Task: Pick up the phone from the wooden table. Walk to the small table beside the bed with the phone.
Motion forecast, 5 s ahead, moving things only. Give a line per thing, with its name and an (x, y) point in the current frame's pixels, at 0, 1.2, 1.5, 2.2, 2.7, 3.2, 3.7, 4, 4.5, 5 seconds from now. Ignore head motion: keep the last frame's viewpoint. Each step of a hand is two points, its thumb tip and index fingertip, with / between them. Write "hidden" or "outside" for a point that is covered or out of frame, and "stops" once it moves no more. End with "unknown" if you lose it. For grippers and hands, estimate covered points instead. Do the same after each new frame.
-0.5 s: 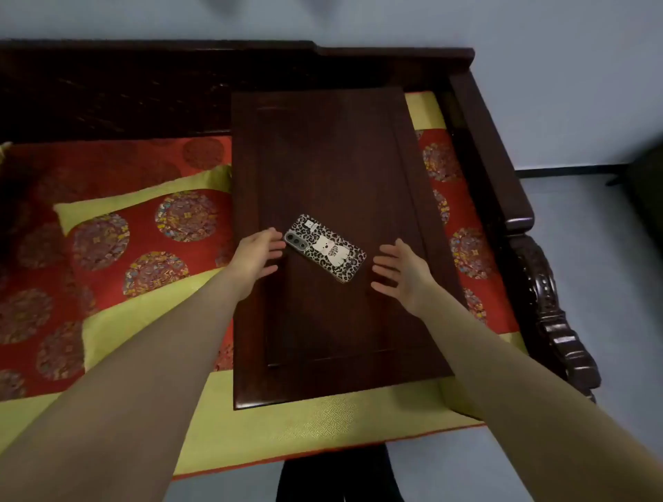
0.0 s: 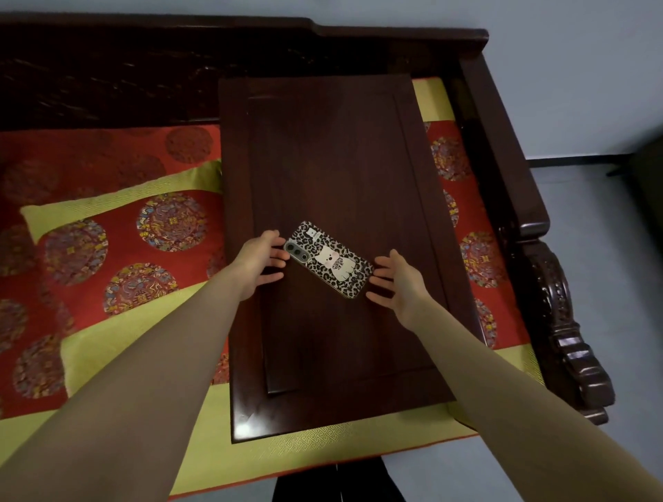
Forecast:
phone in leopard-print case: (328, 260) (309, 308) (289, 378) outside hidden hidden hidden hidden hidden hidden
left hand: (276, 233)/(288, 244) (275, 312)/(277, 296) (232, 384)/(254, 365) outside unknown
right hand: (389, 254)/(372, 262) (337, 342)/(321, 273) (329, 418)/(297, 328) outside unknown

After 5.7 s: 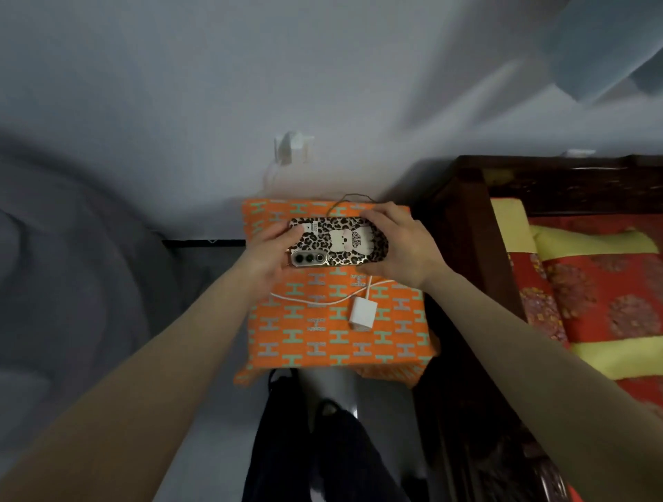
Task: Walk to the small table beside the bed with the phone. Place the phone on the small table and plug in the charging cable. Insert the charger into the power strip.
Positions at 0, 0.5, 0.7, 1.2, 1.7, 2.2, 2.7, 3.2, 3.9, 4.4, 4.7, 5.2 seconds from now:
phone in leopard-print case: (337, 241) (305, 222) (287, 231) (263, 237) (260, 247) (270, 257) (278, 259) (292, 261) (308, 279) stops
white charger adapter: (363, 314) (363, 314) (363, 314) (363, 314) (363, 314) (363, 314) (363, 314) (363, 314) (362, 312) (388, 258) (369, 242) (359, 238)
white charging cable: (334, 302) (334, 302) (334, 302) (310, 307) (355, 307) (345, 333) (354, 340) (357, 348) (346, 349) (343, 325) stops
left hand: (304, 229)/(305, 225) (277, 216)/(283, 211) (255, 231)/(262, 227) (230, 239)/(238, 236) (234, 242)/(247, 240) (242, 245)/(253, 247) (248, 246)/(258, 243) (264, 247)/(272, 243) (289, 257)/(282, 253) (324, 244)/(326, 222) (344, 248)/(353, 226) (346, 252)/(348, 232)
right hand: (357, 270)/(362, 212) (319, 244)/(324, 201) (326, 223)/(338, 213) (320, 242)/(318, 249) (317, 231)/(307, 243) (311, 244)/(311, 256) (316, 252)/(318, 263) (332, 256)/(332, 270) (350, 298)/(372, 298) (380, 256)/(391, 258) (365, 246)/(373, 240) (353, 240)/(360, 241)

